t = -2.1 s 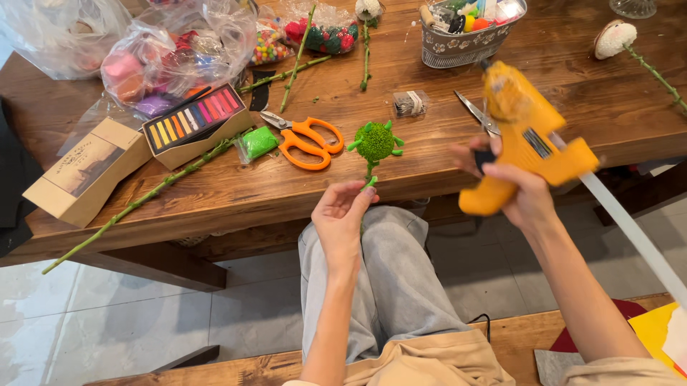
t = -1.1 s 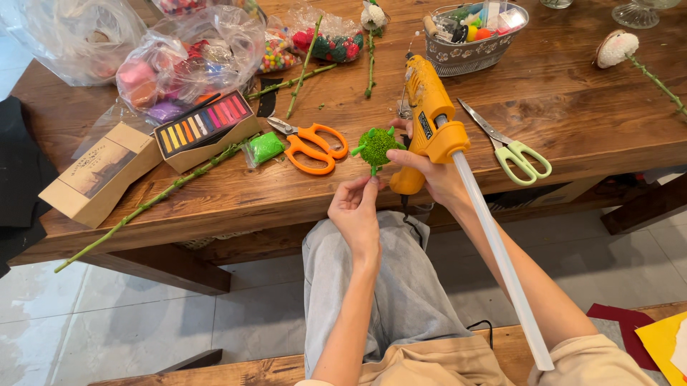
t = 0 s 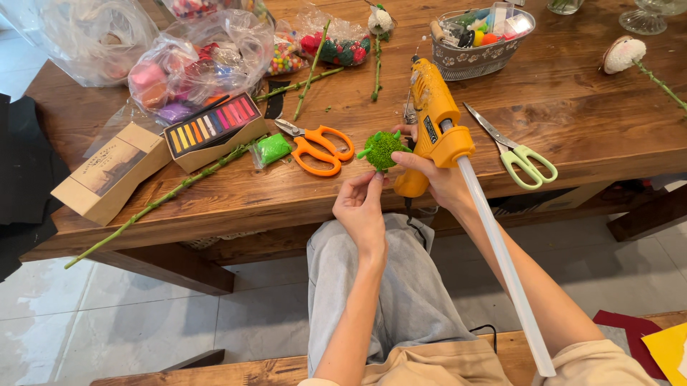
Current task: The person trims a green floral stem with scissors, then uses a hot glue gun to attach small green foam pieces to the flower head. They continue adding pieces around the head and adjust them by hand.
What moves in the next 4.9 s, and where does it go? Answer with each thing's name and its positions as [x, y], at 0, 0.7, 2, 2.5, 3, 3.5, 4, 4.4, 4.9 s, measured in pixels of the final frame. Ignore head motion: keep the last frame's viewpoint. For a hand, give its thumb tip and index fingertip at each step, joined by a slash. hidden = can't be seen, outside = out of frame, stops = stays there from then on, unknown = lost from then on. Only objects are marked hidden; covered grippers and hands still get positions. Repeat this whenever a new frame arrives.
yellow hot glue gun: [436, 120] [436, 120] [439, 121] [535, 129] [598, 174] [563, 199] [562, 228] stops
small green foam piece: hidden hidden hidden hidden hidden [458, 198] [474, 178] stops
left hand: [384, 178]/[378, 176] [386, 176]/[375, 173] [382, 182]/[379, 176] [420, 206]/[423, 195] [404, 177]/[416, 170] [461, 208]/[458, 195] [476, 190]/[469, 176] stops
right hand: [389, 159]/[416, 142] [389, 160]/[414, 145] [394, 156]/[417, 147] [496, 152]/[494, 140] [562, 213]/[544, 189] [533, 242]/[523, 218] [539, 275]/[521, 250] stops

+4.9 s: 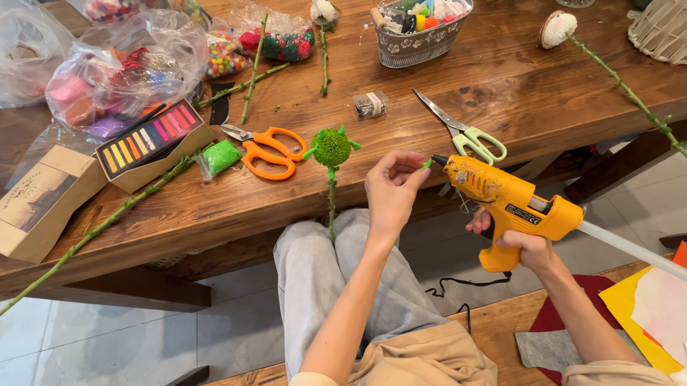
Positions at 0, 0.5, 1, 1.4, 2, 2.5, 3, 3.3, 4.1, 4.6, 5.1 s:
yellow hot glue gun: [512, 204] [511, 204] [516, 204] [516, 204] [518, 205] [520, 203] [557, 139] [523, 84] [507, 86] [512, 88] [512, 88]
small green foam piece: [427, 164] [428, 166] [427, 165] [428, 166] [426, 166] [427, 166] [431, 174] [418, 198] [356, 194] [361, 192] [354, 180]
left hand: [430, 173]/[422, 159] [429, 176]/[421, 161] [427, 175]/[418, 160] [428, 177]/[420, 164] [423, 174]/[416, 166] [423, 176]/[416, 162] [426, 184]/[419, 170] [416, 208]/[407, 198] [358, 205]/[349, 208] [368, 200]/[357, 207] [319, 201]/[311, 204]
right hand: [496, 251]/[483, 233] [495, 250]/[485, 233] [501, 251]/[487, 235] [506, 247]/[492, 232] [510, 247]/[495, 234] [513, 245]/[499, 231] [535, 179]/[528, 162] [524, 113]/[540, 98] [519, 108]/[528, 71] [374, 199]/[366, 197] [363, 184]/[351, 184]

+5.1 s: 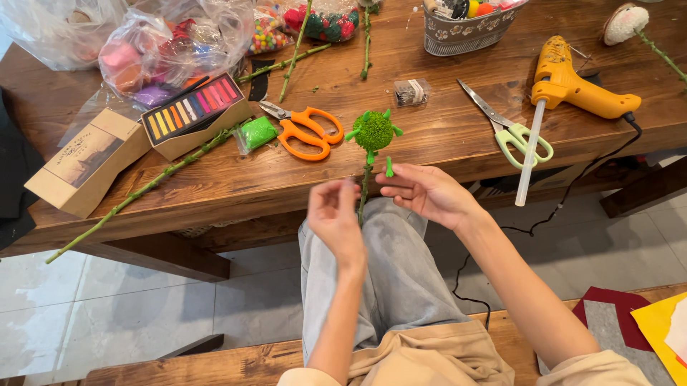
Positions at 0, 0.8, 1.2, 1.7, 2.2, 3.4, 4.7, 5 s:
small green foam piece: [389, 167] [381, 160] [381, 157] [382, 157] [381, 157] [382, 155] [379, 149] [378, 150]
left hand: [352, 185]/[344, 187] [333, 143]/[326, 146] [337, 143]/[332, 146] [366, 164]/[364, 162] [357, 158]/[357, 155] [379, 167]/[371, 157] [369, 158]/[373, 152] [368, 157]/[373, 151]
right hand: [397, 172]/[385, 172] [387, 163]/[379, 162] [387, 159]/[379, 159] [389, 159]/[379, 158] [389, 161]/[380, 159] [389, 158]/[381, 156] stops

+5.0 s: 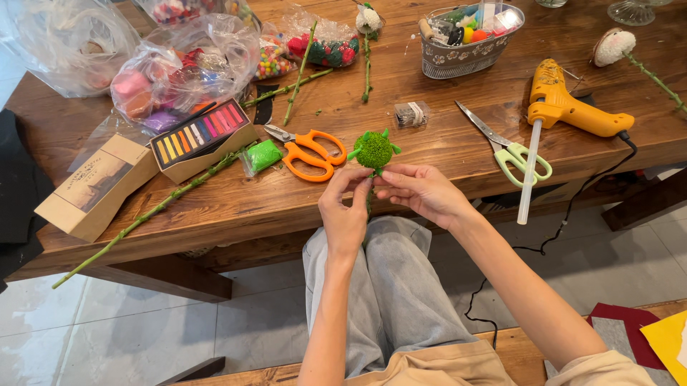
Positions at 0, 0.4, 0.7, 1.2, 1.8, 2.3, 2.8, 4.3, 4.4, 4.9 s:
left hand: [370, 180]/[374, 174] [372, 184]/[373, 175] [371, 188]/[369, 176] [371, 186]/[367, 179] [363, 195]/[359, 186] [379, 204]/[370, 192] [379, 201]/[369, 192] [368, 203]/[367, 193] stops
right hand: [386, 179]/[380, 175] [387, 182]/[381, 176] [398, 171]/[386, 177] [393, 177]/[383, 180] [405, 191]/[400, 182] [391, 190]/[383, 179] [388, 183]/[379, 177] [393, 192]/[388, 185] [386, 202]/[384, 186] [380, 193]/[378, 191]

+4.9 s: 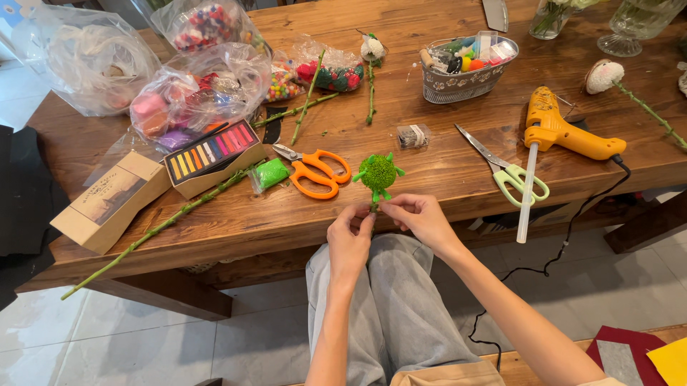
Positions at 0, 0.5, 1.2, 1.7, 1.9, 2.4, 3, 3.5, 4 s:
green pompom flower on a long stem: [377, 175] [378, 174] [378, 174] [375, 176] [363, 157] [341, 121] [342, 128] [342, 132] [376, 87]
left hand: [373, 220]/[372, 210] [389, 223]/[383, 220] [117, 286]/[123, 287] [355, 219]/[351, 212] [339, 208]/[338, 204] [337, 150]/[328, 141] [339, 157]/[331, 155] [342, 157]/[334, 159] [332, 154]/[331, 148]
right hand: [384, 211]/[382, 209] [386, 267]/[382, 268] [435, 219]/[437, 224] [369, 206]/[362, 203] [363, 188]/[356, 182] [350, 160]/[345, 158] [346, 170]/[345, 170] [347, 176]/[347, 178] [366, 135]/[355, 129]

